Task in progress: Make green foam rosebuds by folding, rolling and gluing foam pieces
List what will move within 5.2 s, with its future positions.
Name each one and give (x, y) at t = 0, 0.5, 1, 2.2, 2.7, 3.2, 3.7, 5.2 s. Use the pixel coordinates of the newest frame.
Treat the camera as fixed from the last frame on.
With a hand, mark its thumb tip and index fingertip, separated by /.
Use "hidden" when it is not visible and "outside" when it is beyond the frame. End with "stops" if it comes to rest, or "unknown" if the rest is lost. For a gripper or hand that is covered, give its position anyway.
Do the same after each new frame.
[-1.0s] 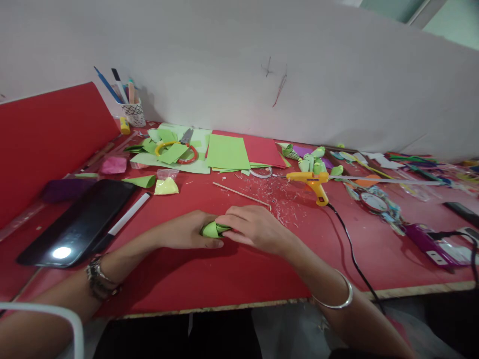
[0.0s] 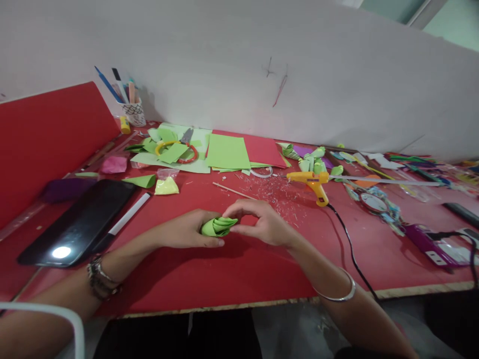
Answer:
left hand: (225, 243)/(224, 238) (224, 243)/(224, 239) (224, 241)/(225, 235) (224, 240)/(223, 235) (223, 241)/(224, 235) (224, 240)/(225, 234) (225, 239)/(233, 225) (221, 226)/(225, 219)
right hand: (231, 230)/(224, 220) (228, 234)/(221, 221) (229, 233)/(220, 224) (228, 234)/(219, 223) (229, 235)/(219, 227) (227, 233)/(219, 226) (229, 227)/(221, 213) (223, 232)/(215, 212)

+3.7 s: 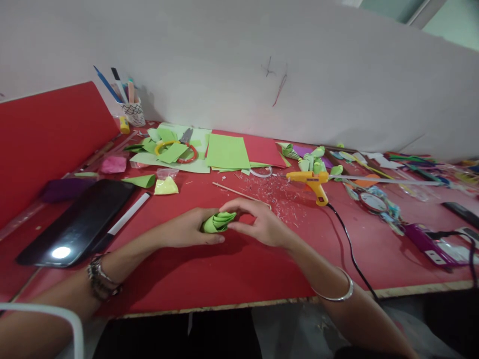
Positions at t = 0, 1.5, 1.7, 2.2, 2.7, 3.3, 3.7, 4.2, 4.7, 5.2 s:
rolled green foam rosebud: (218, 222) (224, 221) (226, 218) (229, 205) (228, 204) (230, 204) (232, 202) (234, 199) (220, 210) (214, 210)
left hand: (225, 239)/(233, 225) (220, 226)/(225, 219) (220, 224)/(225, 218) (227, 226)/(221, 231) (229, 228)/(224, 241) (230, 231)/(226, 240) (230, 229)/(225, 240) (229, 225)/(220, 233) (219, 220)/(226, 215) (223, 223)/(216, 219)
right hand: (229, 227)/(221, 213) (223, 232)/(215, 212) (223, 229)/(217, 209) (223, 221)/(222, 214) (225, 218)/(225, 210) (225, 214)/(222, 210) (225, 215)/(219, 209) (223, 214)/(216, 208) (232, 225)/(223, 236) (218, 230)/(216, 233)

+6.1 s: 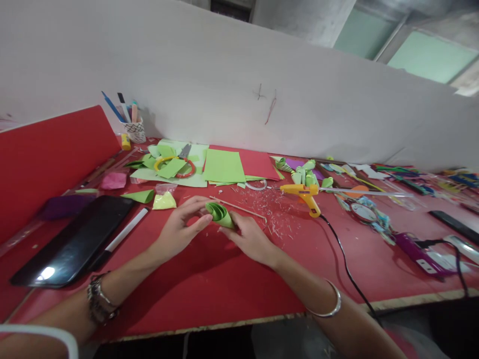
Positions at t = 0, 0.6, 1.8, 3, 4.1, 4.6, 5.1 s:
left hand: (211, 215)/(218, 210) (217, 224)/(222, 206) (217, 223)/(218, 204) (215, 224)/(212, 208) (211, 218)/(210, 210) (209, 214)/(209, 211) (203, 213)/(207, 218)

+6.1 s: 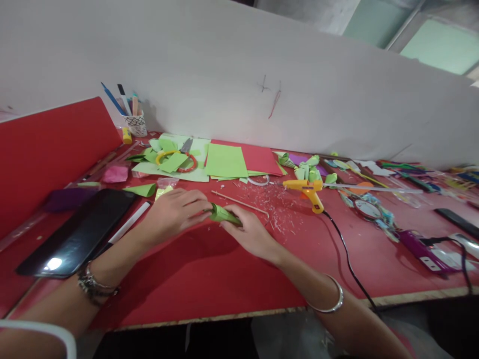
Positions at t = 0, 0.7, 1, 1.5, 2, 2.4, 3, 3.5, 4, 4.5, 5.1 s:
rolled green foam rosebud: (222, 214) (219, 212) (219, 212) (223, 210) (227, 213) (229, 217) (232, 218) (228, 218) (226, 217) (215, 213) (214, 210)
left hand: (209, 213)/(208, 211) (213, 207)/(214, 199) (212, 210)/(214, 198) (213, 209)/(215, 210) (218, 220)/(221, 218) (218, 222)/(221, 220) (218, 222)/(221, 218) (223, 228)/(227, 210) (222, 225)/(225, 212) (219, 215)/(219, 201) (216, 211)/(214, 203)
right hand: (223, 223)/(218, 214) (223, 224)/(220, 211) (222, 225)/(218, 216) (223, 223)/(222, 212) (223, 224)/(226, 211) (227, 223)/(222, 215) (230, 223)/(220, 212) (227, 227)/(218, 213) (222, 228)/(218, 219) (219, 229)/(218, 231) (221, 226)/(226, 231)

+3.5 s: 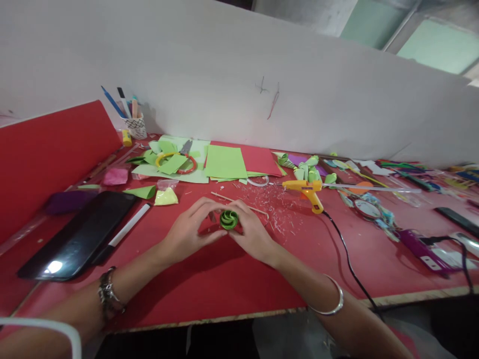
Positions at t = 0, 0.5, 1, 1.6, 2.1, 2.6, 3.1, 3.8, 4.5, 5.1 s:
rolled green foam rosebud: (228, 219) (226, 218) (215, 215) (213, 211) (218, 208) (213, 211) (214, 205) (208, 209) (206, 211) (206, 213)
left hand: (223, 229)/(226, 212) (222, 227)/(224, 214) (219, 217)/(219, 203) (216, 212)/(214, 204) (214, 208)/(210, 194) (210, 209)/(204, 194) (218, 216)/(215, 207) (218, 221)/(220, 220) (214, 220)/(216, 218) (214, 221)/(215, 217)
right hand: (227, 229)/(218, 215) (222, 229)/(218, 220) (219, 231)/(218, 233) (221, 227)/(226, 232) (225, 226)/(233, 231) (231, 222)/(232, 226) (224, 222)/(230, 232) (214, 233)/(221, 248) (214, 235)/(212, 251) (213, 237)/(211, 252)

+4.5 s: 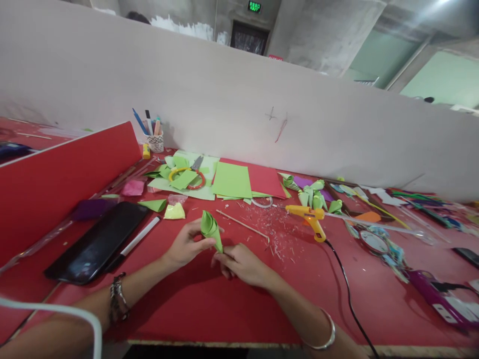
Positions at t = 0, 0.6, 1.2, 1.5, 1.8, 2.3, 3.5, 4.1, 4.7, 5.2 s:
rolled green foam rosebud: (211, 229) (211, 232) (210, 229) (212, 229) (212, 228) (212, 229) (209, 227) (215, 234) (211, 218) (207, 202)
left hand: (218, 240)/(219, 238) (218, 242)/(219, 237) (216, 236)/(214, 232) (218, 237)/(220, 228) (218, 235)/(220, 234) (219, 234)/(221, 232) (218, 233)/(221, 229) (225, 241)/(224, 236) (231, 223)/(217, 224) (228, 206)/(212, 208)
right hand: (216, 255)/(213, 270) (216, 256)/(212, 271) (218, 255)/(213, 262) (220, 253)/(214, 261) (223, 250)/(215, 256) (221, 251)/(214, 259) (221, 253)/(216, 263) (215, 262)/(216, 229) (222, 252)/(222, 228) (223, 245)/(223, 220)

